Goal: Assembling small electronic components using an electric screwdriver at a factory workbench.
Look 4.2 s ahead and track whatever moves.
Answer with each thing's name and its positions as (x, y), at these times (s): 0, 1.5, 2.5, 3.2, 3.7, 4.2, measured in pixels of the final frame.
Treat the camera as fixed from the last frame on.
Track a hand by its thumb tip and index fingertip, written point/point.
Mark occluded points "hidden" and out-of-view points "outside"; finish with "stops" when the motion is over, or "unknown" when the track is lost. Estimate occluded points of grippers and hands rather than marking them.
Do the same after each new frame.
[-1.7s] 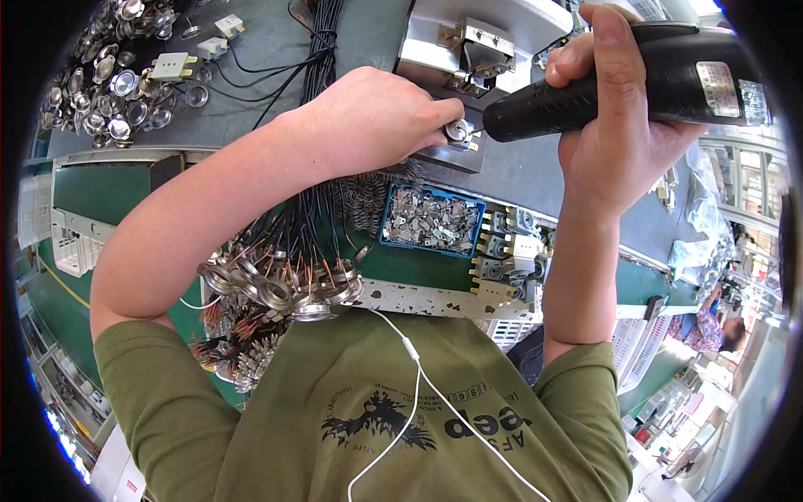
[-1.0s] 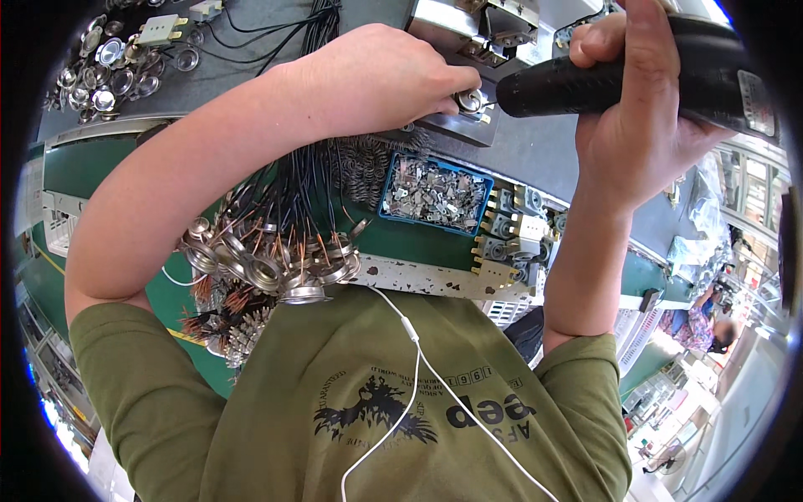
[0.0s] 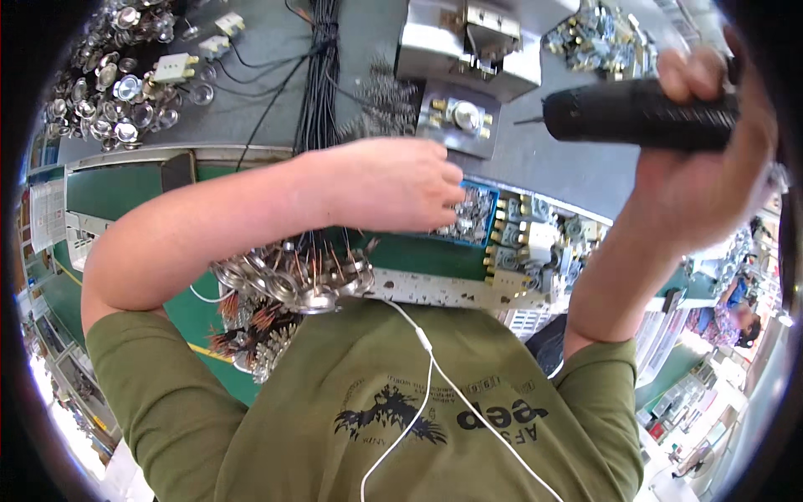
black electric screwdriver: (652, 113) outside (550, 22) (520, 48) (544, 35) (560, 17)
left hand: (426, 217)/(427, 214) (425, 121)/(423, 111) (426, 126)/(429, 120) (436, 125)/(434, 103) stops

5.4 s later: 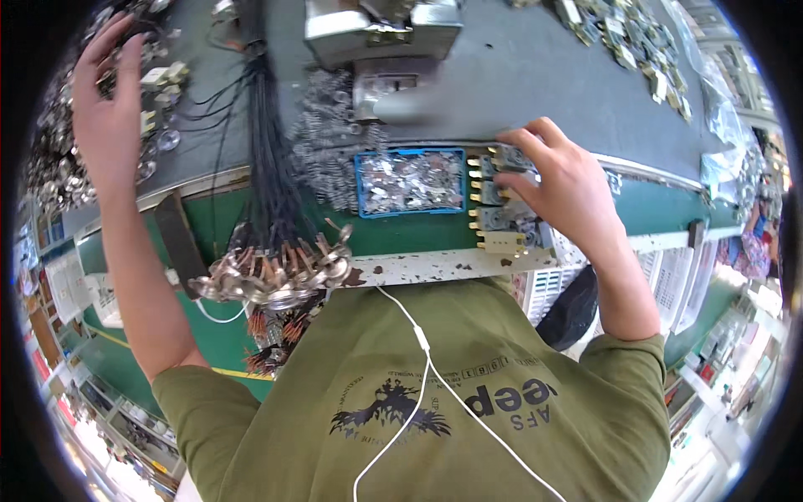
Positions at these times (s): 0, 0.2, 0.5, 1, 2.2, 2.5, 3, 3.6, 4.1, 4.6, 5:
thermostat switch body with brass terminals: (512, 159) (519, 164) (547, 130) (520, 102) (408, 85) stops
round metal sensor disc with black lead: hidden hidden hidden hidden hidden (378, 225) (345, 261) (358, 268) (414, 109) (449, 127) (447, 112)
left hand: (146, 32)/(137, 14) (202, 45)/(201, 20) (295, 97)/(292, 82) (287, 101)/(289, 79) (260, 193)/(284, 185) (256, 202)/(278, 197) (252, 203)/(272, 197) (255, 206)/(274, 200) (281, 122)/(278, 112) (285, 89)/(284, 76) (375, 79)/(379, 63)
right hand: (512, 178)/(511, 143) (516, 173)/(512, 147) (551, 146)/(536, 107) (528, 124)/(525, 102) (335, 195)/(342, 181) (336, 187)/(345, 177) (344, 212)/(316, 167) (314, 197)/(326, 188) (416, 127)/(389, 107) (455, 145)/(444, 116) (462, 132)/(437, 107)

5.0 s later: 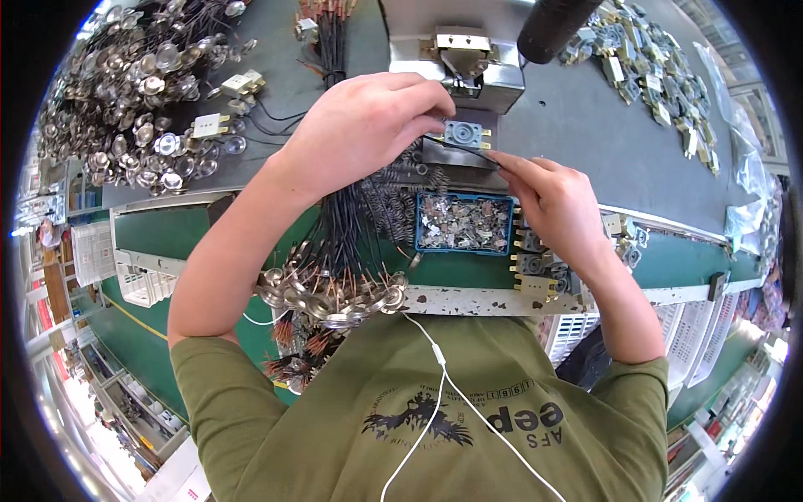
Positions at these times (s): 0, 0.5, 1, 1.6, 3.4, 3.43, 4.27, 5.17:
black electric screwdriver: (556, 21) (556, 21) (556, 21) (556, 21) (556, 21) (556, 21) (552, 28) (596, 3)
round metal sensor disc with black lead: (498, 164) (524, 211) (534, 183) (496, 152) (455, 212) (454, 214) (460, 133) (466, 137)
left hand: (439, 129)/(444, 115) (457, 142)/(456, 132) (456, 186)/(457, 169) (425, 158)/(422, 143) (432, 221)/(454, 195) (433, 222)/(455, 196) (448, 147)/(453, 122) (451, 149)/(451, 127)
right hand: (509, 183)/(490, 159) (498, 226)/(496, 186) (517, 199)/(514, 165) (501, 153)/(469, 130) (489, 170)/(480, 120) (488, 166)/(479, 115) outside outside

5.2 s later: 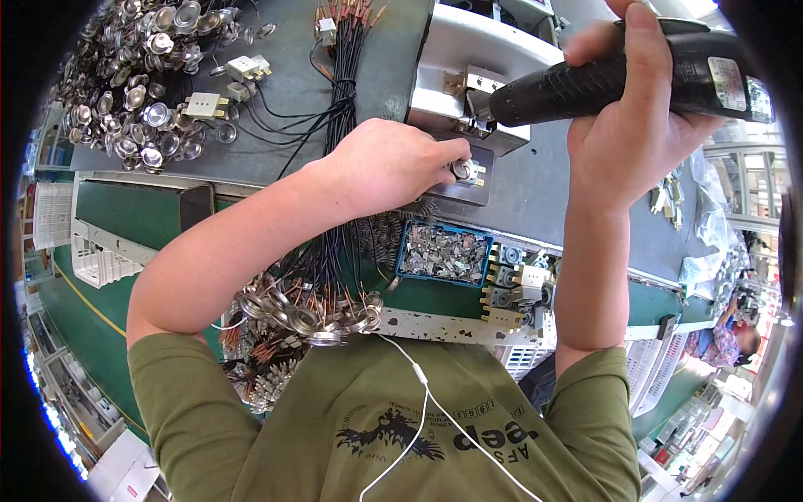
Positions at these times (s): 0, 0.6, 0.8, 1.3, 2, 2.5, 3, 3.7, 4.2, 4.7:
black electric screwdriver: (621, 80) (614, 69) (621, 97) (611, 125) (600, 134) (592, 124) (574, 135) (614, 157) (640, 94) (588, 24)
left hand: (445, 179)/(448, 157) (446, 179)/(447, 158) (448, 177)/(452, 157) (446, 177)/(450, 154) (446, 177)/(451, 152) (446, 175)/(449, 153) (446, 175)/(455, 152) (425, 256)/(421, 256) (428, 264)/(428, 257) (432, 264)/(429, 259)
right hand: (640, 12)/(633, 12) outside/(650, 12) (628, 29)/(662, 24) (590, 63)/(606, 59) (583, 63)/(589, 60) (569, 59)/(583, 57) (528, 74)/(550, 54) (704, 134)/(673, 76) (653, 27)/(660, 33) outside

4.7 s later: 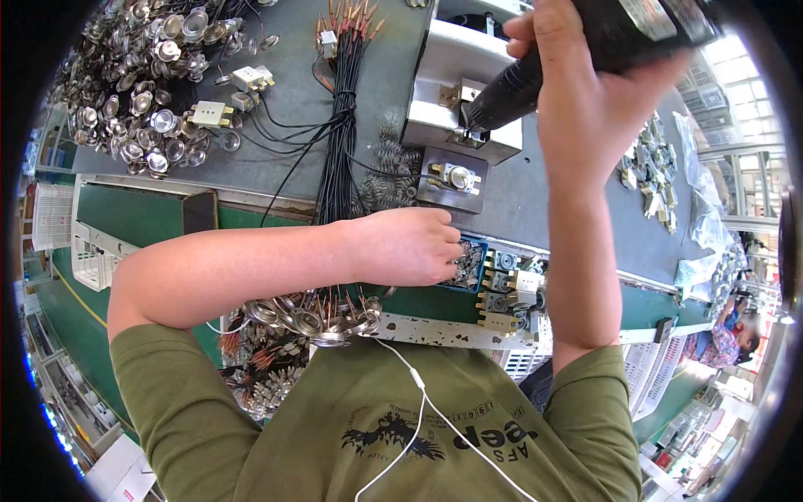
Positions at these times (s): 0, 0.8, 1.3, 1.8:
black electric screwdriver: (583, 44) (620, 141) (608, 143) (566, 116)
left hand: (432, 271)/(428, 266) (435, 174)/(440, 166) (431, 187)/(430, 178) (430, 192)/(430, 184)
right hand: (550, 7)/outside (615, 69)/(638, 49) (577, 76)/(641, 59) (503, 53)/(610, 26)

